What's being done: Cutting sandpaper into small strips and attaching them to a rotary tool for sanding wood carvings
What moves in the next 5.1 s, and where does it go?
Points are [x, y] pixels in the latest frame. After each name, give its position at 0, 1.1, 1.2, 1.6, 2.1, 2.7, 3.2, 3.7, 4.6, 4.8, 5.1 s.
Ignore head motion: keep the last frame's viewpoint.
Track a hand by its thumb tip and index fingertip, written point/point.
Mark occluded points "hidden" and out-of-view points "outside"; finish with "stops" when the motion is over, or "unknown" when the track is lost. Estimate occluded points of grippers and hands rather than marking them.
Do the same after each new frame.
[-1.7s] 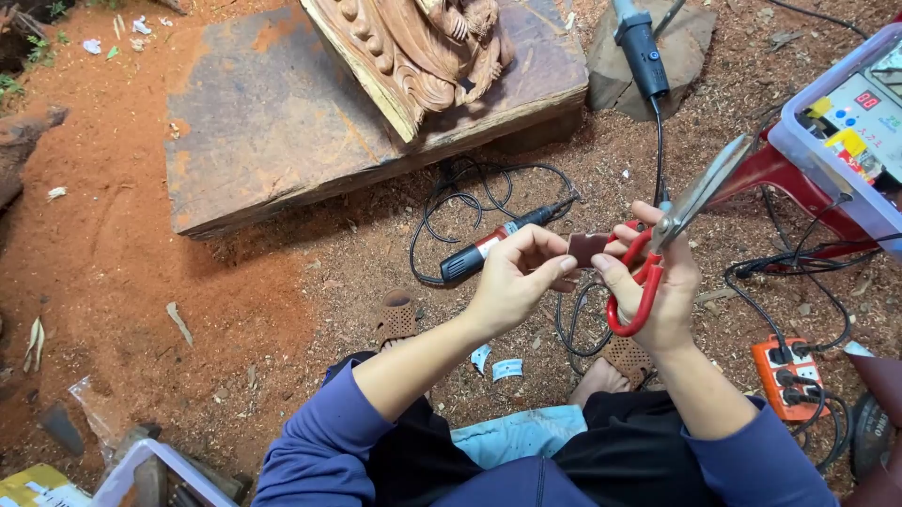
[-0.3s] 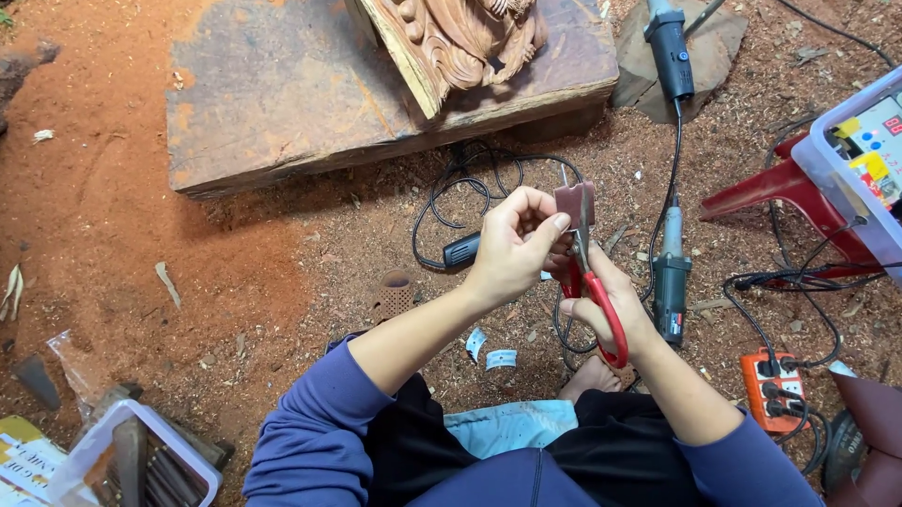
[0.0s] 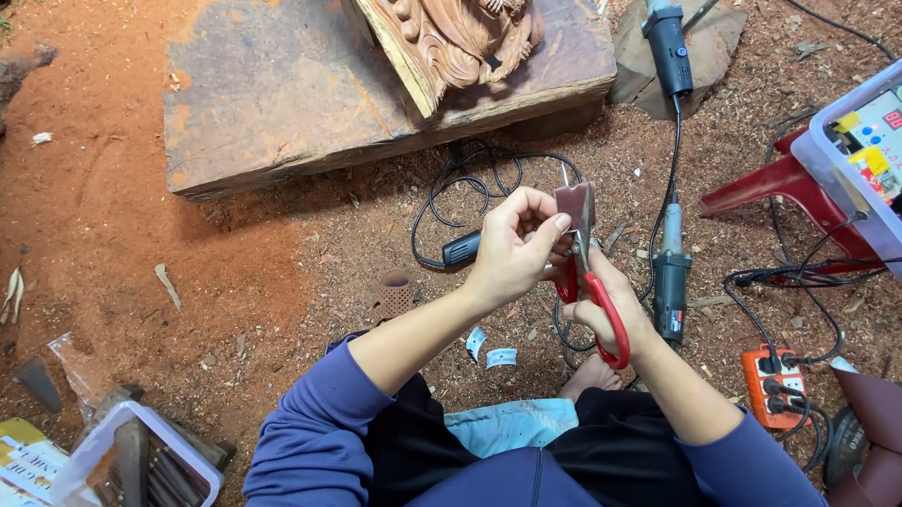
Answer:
red-handled scissors: [582, 262] [586, 265] [586, 265] [583, 263] [579, 261] [581, 262] [583, 260] [577, 261] [580, 260] [580, 261] [606, 268]
folded maroon sandpaper: [575, 206] [576, 204] [575, 204] [569, 204] [556, 204] [558, 209] [558, 193] [573, 206] [572, 204] [571, 200] [469, 150]
left hand: [563, 218]/[557, 215] [565, 218]/[560, 217] [563, 216]/[558, 216] [564, 212]/[556, 213] [553, 200]/[545, 208] [554, 205]/[547, 210] [545, 200]/[545, 195] [557, 214]/[554, 208] [558, 213]/[556, 210] [557, 210]/[553, 209] [459, 152]/[459, 152]
right hand: [564, 309]/[552, 240] [574, 293]/[558, 250] [574, 291]/[558, 253] [584, 289]/[562, 249] [567, 303]/[559, 243] [574, 299]/[556, 253] [570, 306]/[558, 249] [570, 314]/[554, 252] [579, 296]/[554, 248] [584, 304]/[555, 253] [605, 327]/[559, 252]

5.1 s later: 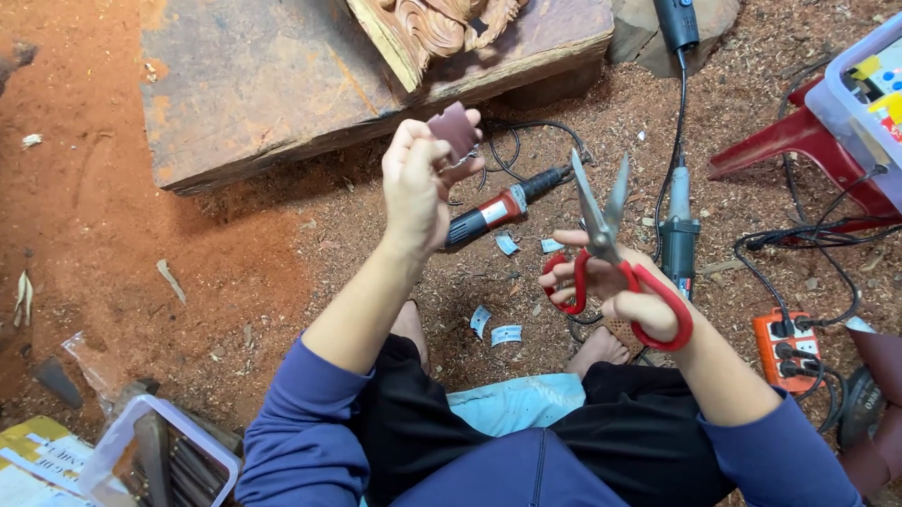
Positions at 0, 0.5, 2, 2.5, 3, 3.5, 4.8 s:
red-handled scissors: [606, 251] [604, 309] [585, 293] [594, 294] [594, 249] [612, 267] [620, 283]
folded maroon sandpaper: [454, 131] [470, 157] hidden hidden hidden hidden hidden
left hand: [443, 134]/[443, 134] [467, 159]/[456, 140] [545, 295]/[557, 265] [548, 294]/[566, 273] [562, 283]/[572, 263] [552, 307]/[558, 284] [554, 306]/[565, 295]
right hand: [606, 314]/[556, 235] [609, 351]/[550, 277] [607, 283]/[573, 237] [599, 286]/[583, 242] [568, 288]/[623, 207] [661, 269]/[663, 237] [659, 268]/[684, 284]

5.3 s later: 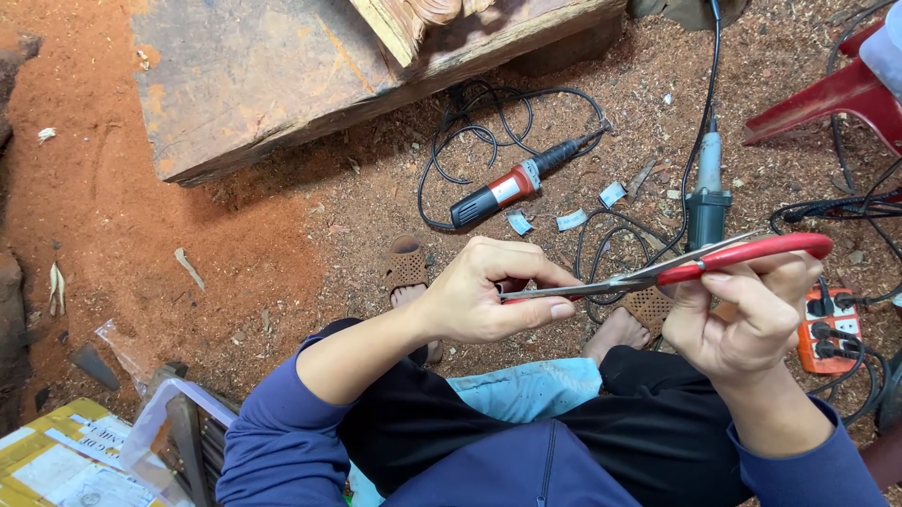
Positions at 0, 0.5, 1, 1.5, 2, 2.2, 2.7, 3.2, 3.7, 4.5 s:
red-handled scissors: [641, 279] [595, 216] [620, 199] [630, 209] [620, 228] [619, 229] [655, 199] [650, 188] [645, 188] [733, 177]
folded maroon sandpaper: hidden hidden [538, 222] [532, 224] [538, 217] [540, 219] [568, 238] [570, 242] [576, 241] hidden
left hand: [563, 313]/[576, 295] [577, 239]/[593, 223] [540, 174]/[561, 195] [541, 188]/[552, 202] [550, 227]/[559, 185] [551, 235]/[560, 184] [571, 276]/[582, 213] [581, 280]/[585, 219] [567, 262]/[583, 233] [531, 302]/[530, 279]
right hand: [695, 261]/[728, 284] [575, 283]/[596, 194] [595, 231]/[587, 208] [596, 248]/[598, 206] [594, 272]/[590, 202] [596, 272]/[589, 202] [596, 244]/[612, 193] [608, 241]/[611, 182] [609, 248]/[608, 192] [693, 212]/[716, 165]

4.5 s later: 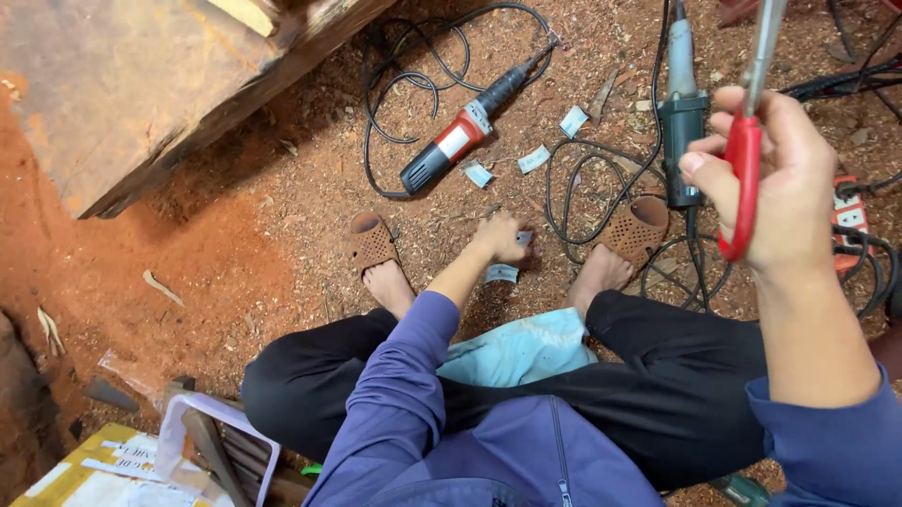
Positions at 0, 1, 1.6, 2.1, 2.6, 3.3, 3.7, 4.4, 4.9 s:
red-handled scissors: [747, 115] [794, 165] [746, 98] [751, 125] [743, 129] [675, 143] [574, 262] [559, 271] [560, 273]
folded maroon sandpaper: hidden hidden hidden hidden hidden [543, 182] [462, 307] [463, 337] [448, 363]
blue-backed sandpaper strip: [478, 175] hidden [541, 119] [534, 143] [537, 168] [548, 278] [424, 492] outside outside
blue-backed sandpaper strip: [533, 159] [546, 144] [557, 119] [546, 137] [555, 136] [554, 342] outside outside outside
left hand: [524, 252]/[521, 224] [525, 183]/[533, 172] [518, 145]/[524, 136] [520, 162]/[525, 153] [537, 161]/[535, 137] [560, 198]/[550, 181] [469, 317]/[495, 301] [433, 372]/[467, 331] [435, 350]/[485, 358]
right hand: [690, 170]/[723, 99] [737, 207]/[766, 143] [699, 143]/[714, 95] [701, 173]/[722, 113] [695, 173]/[715, 115] [610, 200]/[657, 117] [515, 307]/[537, 234] [501, 329]/[513, 245] [495, 321]/[514, 244]

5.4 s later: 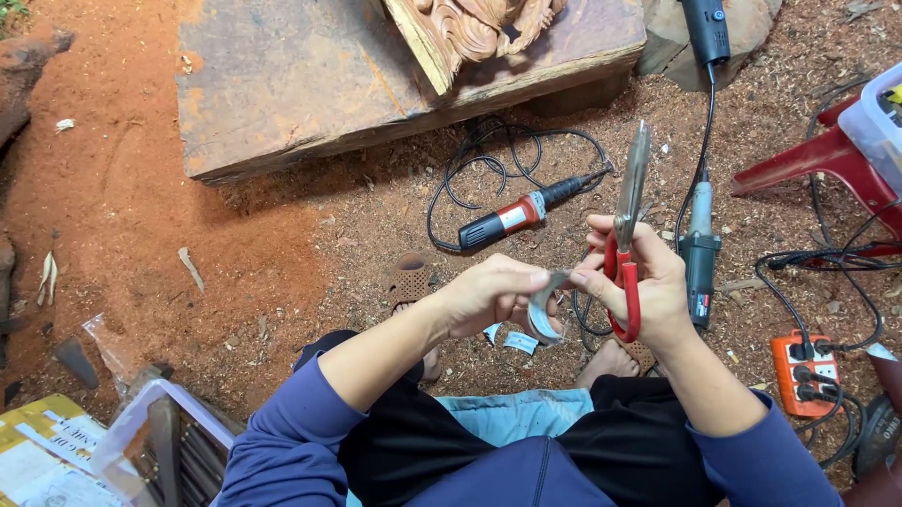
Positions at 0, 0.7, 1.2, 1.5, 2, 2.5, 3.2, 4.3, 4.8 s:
red-handled scissors: [623, 242] [630, 235] [611, 256] [608, 250] [659, 210] [663, 207] [658, 213] [605, 229] [607, 218]
folded maroon sandpaper: [544, 299] [554, 278] [546, 281] [544, 282] [571, 252] [571, 250] [563, 255] [548, 273] [555, 262]
left hand: [543, 275]/[555, 303] [562, 303]/[570, 242] [558, 301]/[561, 259] [554, 298]/[559, 260] [534, 261]/[546, 238] [532, 248]/[538, 223] [527, 254]/[530, 234] [530, 272]/[531, 269] [533, 266]/[538, 252]
right hand: [574, 274]/[596, 219] [583, 281]/[598, 222] [576, 292]/[581, 237] [577, 293]/[580, 237] [615, 250]/[632, 200] [613, 256]/[625, 211] [611, 250]/[618, 212] [568, 277]/[575, 233] [577, 264]/[578, 223]

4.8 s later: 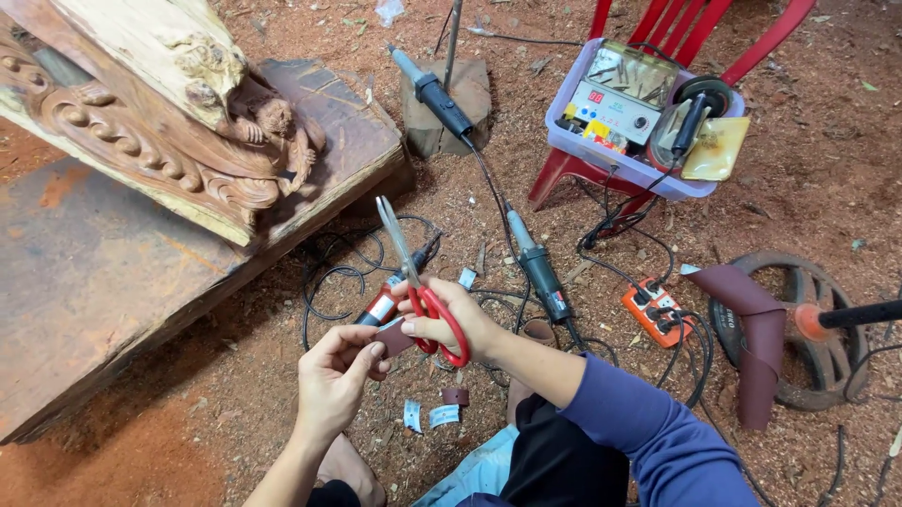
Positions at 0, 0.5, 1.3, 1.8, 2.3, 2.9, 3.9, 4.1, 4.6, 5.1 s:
red-handled scissors: [414, 282] [430, 268] [429, 281] [415, 293] [393, 335] [389, 341] [390, 343] [393, 342] [396, 346] [407, 334]
folded maroon sandpaper: [393, 337] [386, 336] [384, 330] [352, 321] [324, 326] [330, 326] [323, 326] [329, 325] [343, 337] [352, 333]
left hand: [377, 350]/[377, 336] [381, 356]/[362, 318] [380, 342]/[377, 335] [348, 322]/[350, 316] [320, 323]/[325, 323] [325, 328]/[331, 325] [326, 324]/[330, 316] [325, 324]/[331, 318] [340, 333]/[344, 332] [336, 327]/[339, 326]
right hand: [410, 330]/[396, 296] [400, 323]/[402, 271] [399, 328]/[403, 276] [402, 335]/[395, 297] [405, 378]/[374, 331] [401, 383]/[368, 335] [418, 385]/[369, 338] [419, 383]/[372, 337] [405, 395]/[370, 349] [424, 380]/[397, 363]

